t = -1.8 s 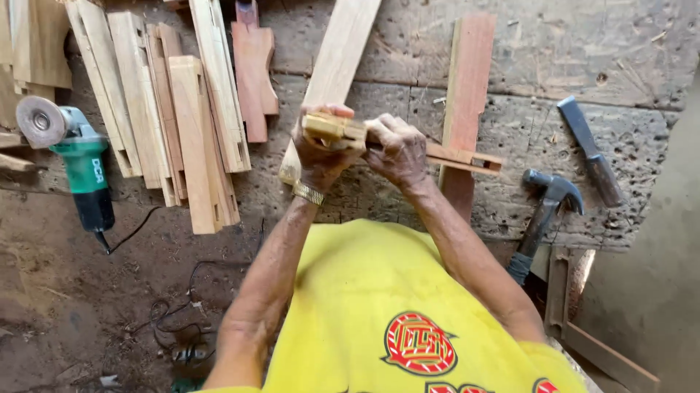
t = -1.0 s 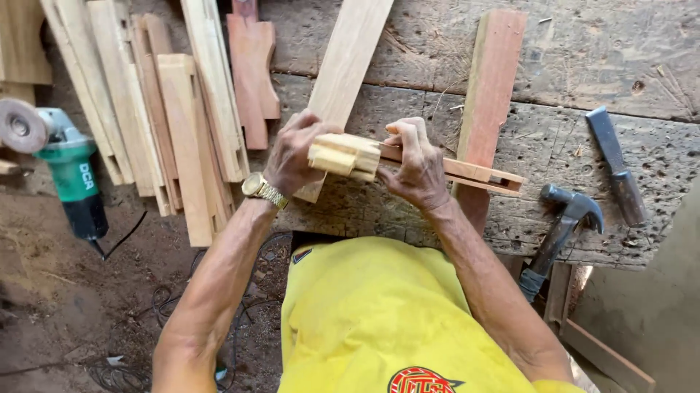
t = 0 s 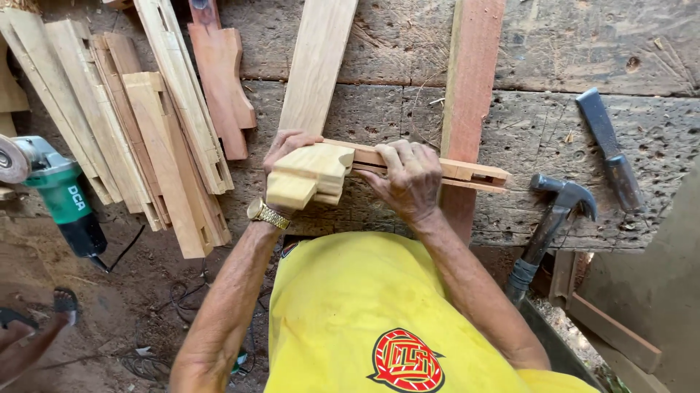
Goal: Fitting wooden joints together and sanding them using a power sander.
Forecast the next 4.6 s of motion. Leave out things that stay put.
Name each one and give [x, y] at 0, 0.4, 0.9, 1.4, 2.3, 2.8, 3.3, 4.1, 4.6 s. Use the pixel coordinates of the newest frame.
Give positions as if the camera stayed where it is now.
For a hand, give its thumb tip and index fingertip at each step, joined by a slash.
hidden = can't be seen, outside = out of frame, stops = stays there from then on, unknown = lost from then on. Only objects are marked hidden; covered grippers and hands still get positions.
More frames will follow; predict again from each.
pale yellow curved tenon piece: [312, 172] [312, 172] [313, 167] [316, 163] [352, 175] [372, 170] stops
reddish grooved rail with mortises: [416, 165] [422, 162] [426, 157] [411, 164] [425, 176] [439, 179] stops
red-brown curved tenon piece: [221, 82] [221, 82] [221, 82] [221, 82] [221, 82] [221, 82] [221, 82] [235, 93] [125, 239]
peach wooden leg with mortises: [170, 164] [170, 164] [170, 164] [170, 164] [170, 164] [170, 164] [197, 175] [173, 164] [178, 186]
left hand: [327, 172]/[320, 140] [326, 156]/[325, 141] [327, 162]/[330, 142] [366, 201]/[311, 126] [251, 168]/[225, 144] [222, 241]/[182, 239] [214, 242]/[176, 234] [203, 234]/[143, 221] [174, 297]/[171, 237]
right hand: [360, 168]/[381, 148] [362, 167]/[370, 141] [358, 160]/[374, 145] [368, 164]/[372, 145] [386, 177]/[383, 156] outside unknown

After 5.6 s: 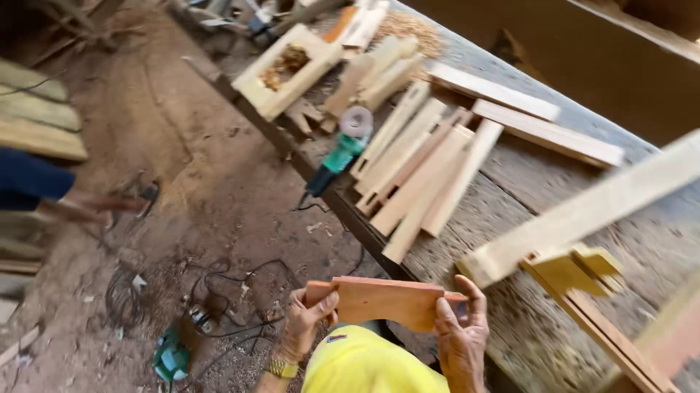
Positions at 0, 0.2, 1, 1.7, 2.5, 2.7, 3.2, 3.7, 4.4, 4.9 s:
red-brown curved tenon piece: [386, 303] [311, 240] [213, 105] [211, 57] [232, 33] [236, 32] [245, 40] [244, 49] [236, 57] [269, 82]
left hand: [338, 302]/[340, 297] [270, 233]/[274, 234] [190, 112]/[188, 84] [203, 56]/[203, 58] [231, 49]/[231, 45] [230, 49]/[230, 44] [233, 54]/[234, 51] [227, 52]/[225, 49] [217, 90]/[225, 88] [252, 106]/[249, 106]
right hand: [441, 307]/[456, 282] [366, 257]/[376, 235] [265, 143]/[263, 141] [237, 88]/[255, 85] [251, 84]/[264, 71] [256, 84]/[267, 70] [259, 91]/[269, 79] [262, 112]/[273, 102] [246, 69]/[254, 56] [294, 138]/[321, 126]

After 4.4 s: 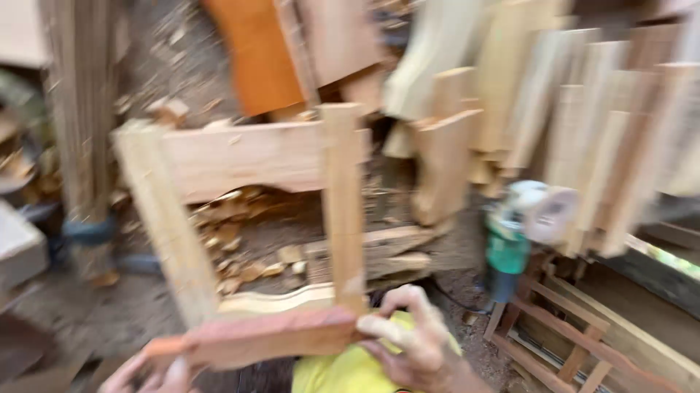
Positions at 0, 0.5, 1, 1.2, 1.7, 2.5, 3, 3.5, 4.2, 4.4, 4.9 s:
red-brown curved tenon piece: [268, 338] [503, 328] [657, 282] [641, 261] [619, 179] [576, 175] [571, 193] [660, 313] [648, 321] [607, 294] [578, 278]
golden tan curved tenon piece: [446, 164] [446, 164] [446, 164] [446, 164] [446, 164] [446, 164] [433, 159] [638, 344] [649, 337] [691, 358] [670, 339]
left hand: [198, 359]/[184, 338] [439, 352]/[419, 352] [648, 358]/[628, 333] [578, 286]/[551, 276] [531, 242]/[485, 230] [471, 212]/[440, 193] [454, 175]/[405, 159] [630, 354]/[604, 308] [656, 350]/[616, 300] [692, 373]/[654, 319] [685, 358]/[637, 301]
right hand: [358, 339]/[361, 321] [591, 329]/[609, 289] [659, 286]/[620, 247] [622, 275]/[657, 220] [600, 202]/[624, 177] [547, 194]/[585, 170] [544, 203]/[596, 184] [652, 334]/[652, 277] [655, 346]/[629, 253] [605, 323]/[586, 260] [596, 292]/[568, 246]

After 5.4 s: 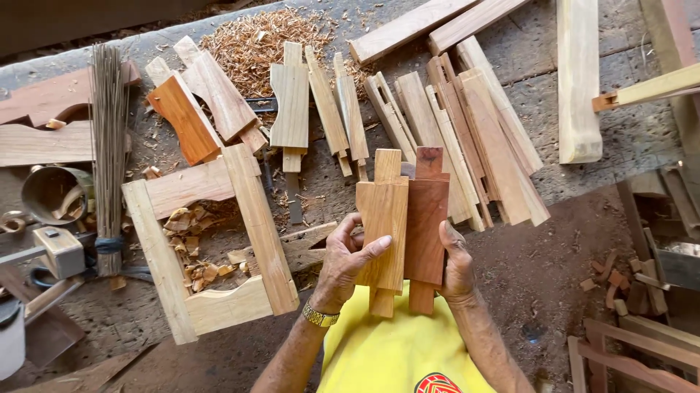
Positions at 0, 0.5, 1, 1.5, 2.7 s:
red-brown curved tenon piece: [425, 230] [449, 226] [444, 227] [477, 233] [451, 166]
golden tan curved tenon piece: [382, 233] [317, 192] [311, 186] stops
orange curved tenon piece: [184, 119] [184, 119] [184, 119] [173, 115] [138, 130]
left hand: [385, 238]/[374, 218] [318, 188]/[289, 178] [218, 131]/[203, 149] [194, 106]/[149, 112] [325, 228]/[303, 197]
right hand: [444, 226]/[429, 211] [476, 215]/[444, 195] [472, 220]/[441, 196] [508, 233]/[479, 210] [438, 181]/[459, 159]

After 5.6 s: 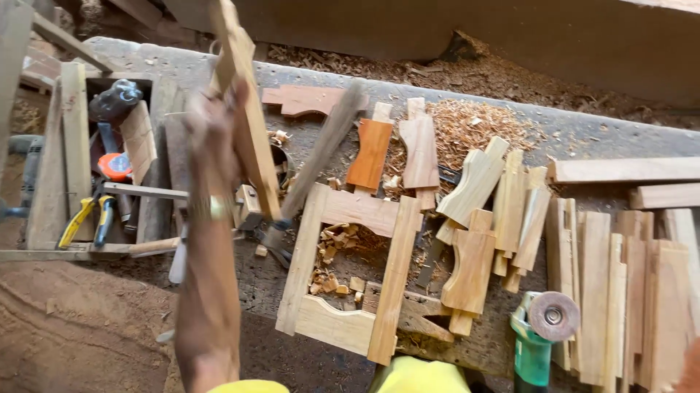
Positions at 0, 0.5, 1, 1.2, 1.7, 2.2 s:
red-brown curved tenon piece: hidden [525, 332] [528, 332] [520, 330] [518, 317] [513, 307]
light brown curved tenon piece: [243, 104] [466, 304] [473, 315] [470, 317] [470, 305] [464, 303]
left hand: [260, 92]/[247, 96] [481, 300]/[461, 250] [485, 315]/[472, 263] [483, 317]/[466, 265] [492, 306]/[461, 258] [485, 300]/[453, 257]

